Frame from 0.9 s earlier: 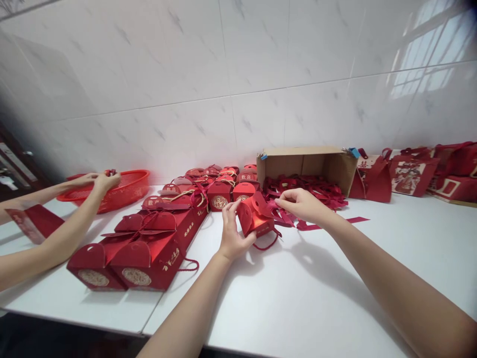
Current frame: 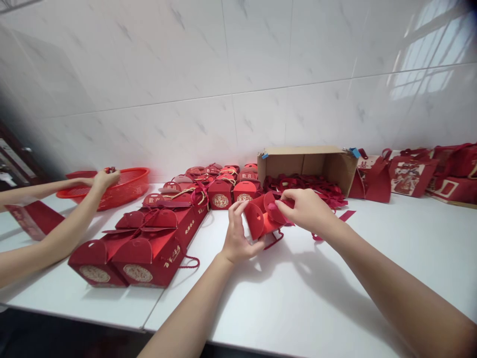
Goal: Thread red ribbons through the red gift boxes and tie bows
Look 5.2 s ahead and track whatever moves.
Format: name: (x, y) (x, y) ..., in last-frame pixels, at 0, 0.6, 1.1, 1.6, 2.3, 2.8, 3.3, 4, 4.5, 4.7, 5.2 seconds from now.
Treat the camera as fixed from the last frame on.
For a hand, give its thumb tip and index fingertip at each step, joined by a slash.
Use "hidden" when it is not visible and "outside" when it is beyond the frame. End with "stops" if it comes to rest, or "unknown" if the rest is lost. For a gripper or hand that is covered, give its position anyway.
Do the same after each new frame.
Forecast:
small red gift box with petal flaps: (263, 218) (264, 218) (264, 219) (265, 219) (267, 225) (267, 224) (272, 233) (273, 244) stops
red satin ribbon: (317, 238) (318, 237) (314, 239) (306, 240) (339, 221) (339, 231) (338, 248) (294, 268) (294, 265) (290, 248) (279, 222)
left hand: (262, 235)/(250, 203) (262, 237)/(251, 203) (262, 236)/(252, 203) (262, 237)/(253, 204) (267, 243)/(260, 208) (263, 236)/(250, 203) (259, 224)/(256, 219) (259, 223)/(262, 217) (256, 215)/(256, 225) (249, 220)/(247, 228) (238, 213)/(234, 218)
right hand: (278, 203)/(288, 213) (278, 206)/(273, 210) (276, 207)/(269, 211) (273, 209)/(265, 206) (280, 217)/(277, 213) unknown

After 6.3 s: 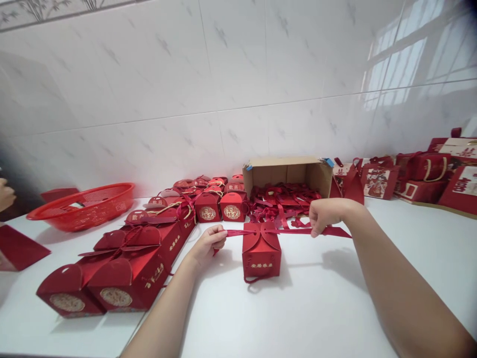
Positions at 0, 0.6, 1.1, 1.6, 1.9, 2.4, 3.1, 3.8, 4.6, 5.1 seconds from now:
red satin ribbon: (277, 232) (272, 234) (268, 238) (266, 225) (266, 224) (267, 229) (269, 234) (267, 232) (267, 236) (268, 236)
left hand: (227, 232)/(217, 237) (233, 236)/(228, 243) (231, 232)/(229, 239) (229, 230)/(222, 234) (230, 230)/(225, 230) (230, 230)/(226, 235) (224, 227)/(229, 229) (230, 236)/(234, 238) (229, 236)/(237, 240) (232, 233)/(235, 244)
right hand: (316, 236)/(323, 231) (276, 245)/(277, 231) (264, 240)/(271, 237) (267, 228)/(268, 224) (267, 220)/(272, 228) (270, 227)/(279, 232) (271, 238)/(281, 237) (268, 234)/(286, 232) (270, 240)/(283, 239) (275, 238)/(287, 237)

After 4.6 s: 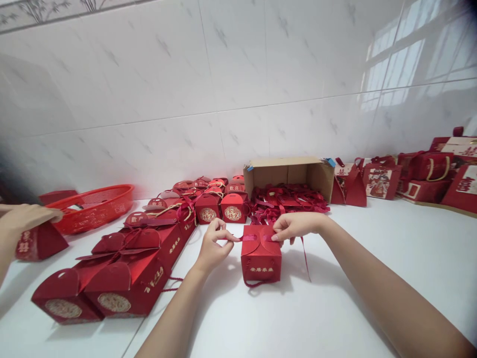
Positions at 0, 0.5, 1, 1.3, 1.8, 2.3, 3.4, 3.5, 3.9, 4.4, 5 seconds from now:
left hand: (231, 238)/(238, 242) (233, 235)/(237, 246) (244, 237)/(238, 253) (242, 241)/(232, 250) (242, 242)/(226, 250) (242, 243)/(231, 253) (241, 243)/(231, 255) (240, 242)/(230, 255) (240, 245)/(230, 254) (239, 248)/(232, 254) (240, 248)/(235, 254)

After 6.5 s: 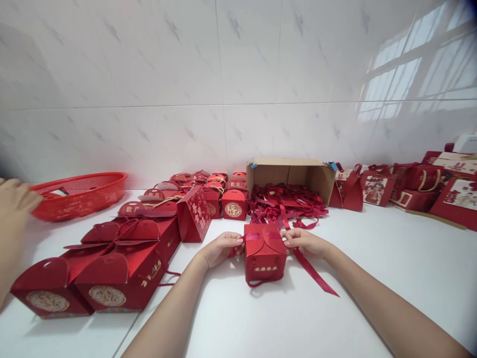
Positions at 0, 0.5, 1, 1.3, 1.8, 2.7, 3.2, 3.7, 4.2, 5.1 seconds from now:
left hand: (244, 242)/(240, 250) (243, 242)/(240, 250) (243, 242)/(239, 249) (243, 242)/(239, 248) (243, 243)/(240, 248) (244, 242)/(241, 247) (244, 243)/(241, 247) (244, 243)/(241, 247) (245, 245)/(238, 248) (244, 241)/(225, 244)
right hand: (285, 245)/(298, 245) (285, 246)/(297, 245) (285, 247)/(298, 245) (284, 247)/(294, 246) (284, 250)/(295, 246) (280, 253)/(290, 249) (286, 256)/(293, 253) (289, 254)/(295, 251) (296, 250)/(302, 248) (293, 248)/(298, 248)

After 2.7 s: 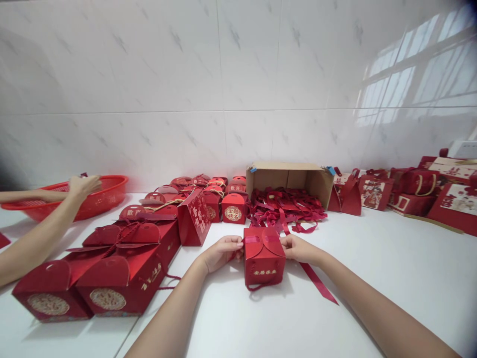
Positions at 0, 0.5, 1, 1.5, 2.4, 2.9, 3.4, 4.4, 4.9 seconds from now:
left hand: (244, 246)/(241, 251) (244, 246)/(241, 251) (244, 246)/(241, 251) (245, 249)/(238, 252) (244, 245)/(225, 247) (244, 248)/(227, 249) (242, 252)/(228, 250) (234, 253)/(224, 250) (228, 253)/(220, 250)
right hand: (280, 257)/(289, 253) (286, 260)/(292, 257) (289, 258)/(295, 255) (295, 254)/(301, 251) (293, 252)/(298, 252) (293, 249)/(297, 252) (291, 249)/(297, 251) (283, 243)/(299, 245) (279, 241)/(292, 247)

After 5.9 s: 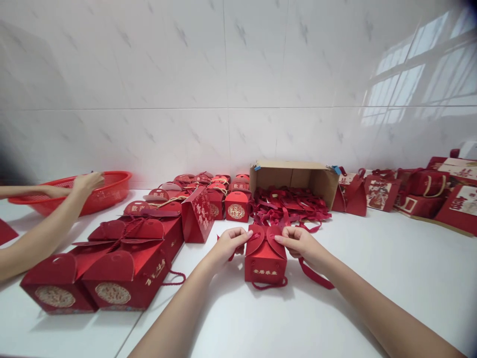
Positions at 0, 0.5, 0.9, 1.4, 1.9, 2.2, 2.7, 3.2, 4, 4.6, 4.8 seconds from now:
left hand: (255, 233)/(244, 243) (251, 232)/(237, 240) (249, 231)/(235, 238) (250, 233)/(235, 240) (249, 236)/(241, 252) (248, 236)/(244, 252) (248, 238)/(244, 252) (247, 242)/(244, 253) (246, 242)/(233, 250) stops
right hand: (275, 237)/(291, 243) (276, 237)/(292, 243) (274, 238)/(291, 242) (275, 235)/(290, 241) (278, 237)/(295, 251) (281, 238)/(294, 255) (282, 239)/(289, 254) stops

